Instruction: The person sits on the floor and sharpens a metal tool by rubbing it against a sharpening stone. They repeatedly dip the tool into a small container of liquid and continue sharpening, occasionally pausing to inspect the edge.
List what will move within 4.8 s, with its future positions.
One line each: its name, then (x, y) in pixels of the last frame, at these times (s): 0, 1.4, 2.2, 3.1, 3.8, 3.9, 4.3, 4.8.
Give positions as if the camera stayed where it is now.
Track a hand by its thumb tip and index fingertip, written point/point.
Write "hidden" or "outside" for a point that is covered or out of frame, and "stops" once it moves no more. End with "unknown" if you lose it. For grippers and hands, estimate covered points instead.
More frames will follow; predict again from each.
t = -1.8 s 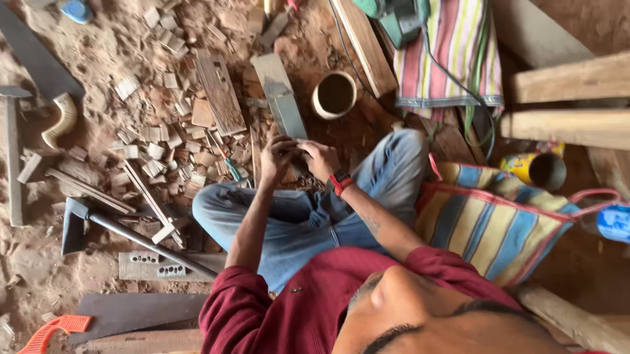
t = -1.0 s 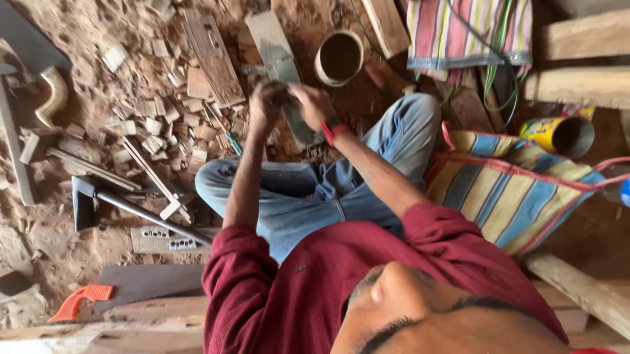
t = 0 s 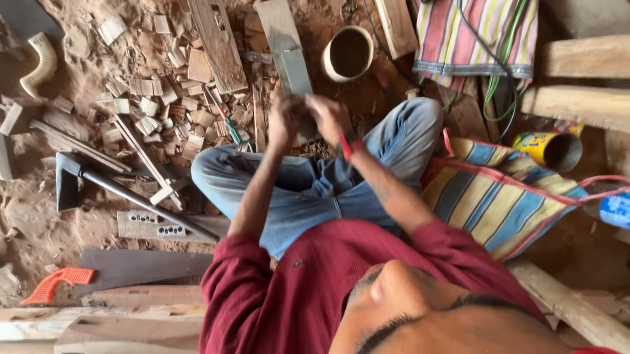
small metal blade: (301, 105) (298, 109) (285, 82) (292, 76) (293, 80) (289, 63) (288, 65) (282, 64)
left hand: (297, 94)/(300, 84) (295, 95)/(300, 88) (289, 78)/(289, 76) (294, 80)/(298, 70) (294, 79)/(294, 68) (294, 70)/(292, 59) (292, 71)/(293, 62) (285, 71)/(284, 59)
right hand: (312, 93)/(300, 77) (304, 102)/(294, 91) (302, 80)/(290, 70) (302, 84)/(292, 70) (308, 83)/(295, 70) (305, 79)/(294, 71) (303, 74)/(292, 63) (297, 72)/(285, 60)

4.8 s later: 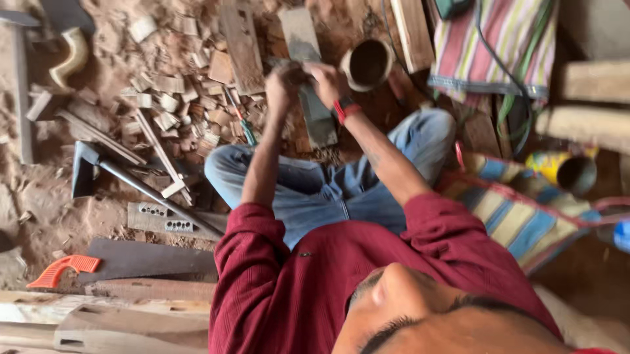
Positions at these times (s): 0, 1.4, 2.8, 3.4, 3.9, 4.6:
small metal blade: (300, 72) (307, 59) (308, 81) (320, 113) (317, 115) (304, 77)
left hand: (303, 79)/(303, 67) (313, 66)/(311, 58) (311, 86)/(313, 77) (320, 104)/(322, 94) (313, 104)/(317, 92) (305, 78)/(306, 67)
right hand: (315, 80)/(304, 69) (315, 75)/(310, 64) (324, 89)/(312, 80) (324, 93)/(314, 80) (323, 103)/(314, 94) (316, 85)/(306, 75)

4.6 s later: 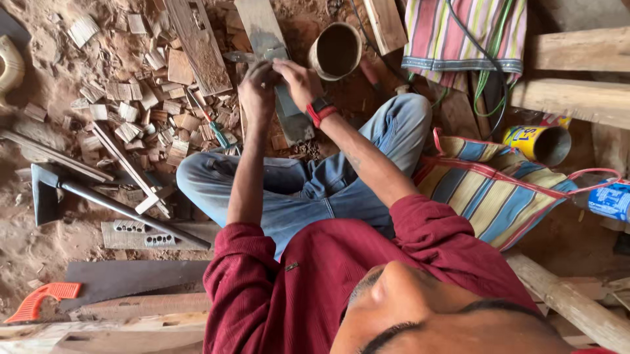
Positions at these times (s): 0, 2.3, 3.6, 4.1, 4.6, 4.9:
small metal blade: (273, 69) (272, 84) hidden (283, 77) (283, 81) (283, 83)

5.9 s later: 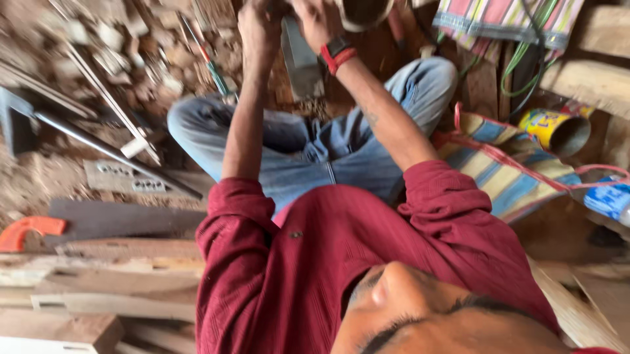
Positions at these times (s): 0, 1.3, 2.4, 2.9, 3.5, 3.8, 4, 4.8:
small metal blade: (282, 6) (277, 11) (288, 14) (289, 29) (298, 28) outside (295, 14) (295, 20)
left hand: (290, 4)/outside (285, 12)/(286, 1) (290, 18)/(296, 6) (285, 34)/(291, 12) (302, 16)/(295, 4) outside stops
right hand: (297, 14)/(289, 10) (294, 15)/(281, 0) (302, 16)/outside (304, 29)/(291, 9) (307, 17)/outside (303, 2)/outside (307, 12)/outside (298, 5)/outside

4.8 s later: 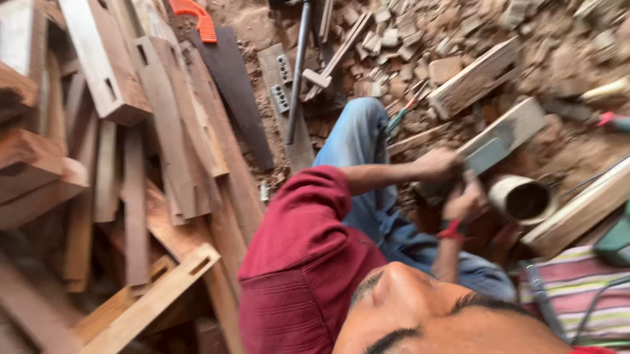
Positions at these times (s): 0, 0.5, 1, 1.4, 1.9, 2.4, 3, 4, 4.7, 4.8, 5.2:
small metal blade: (464, 168) (467, 168) (474, 166) (464, 164) (470, 161) (481, 155) (494, 148) (480, 154) (478, 157) (495, 149) (483, 151)
left hand: (481, 166)/(483, 160) (481, 165)/(488, 160) (479, 164)/(484, 160) (487, 163)/(487, 159) (478, 167)/(484, 160) (485, 159)/(490, 152) (493, 161)/(494, 155) (486, 162)/(487, 156) (480, 164)/(484, 159) (494, 161)/(495, 155) (485, 163)/(488, 158)

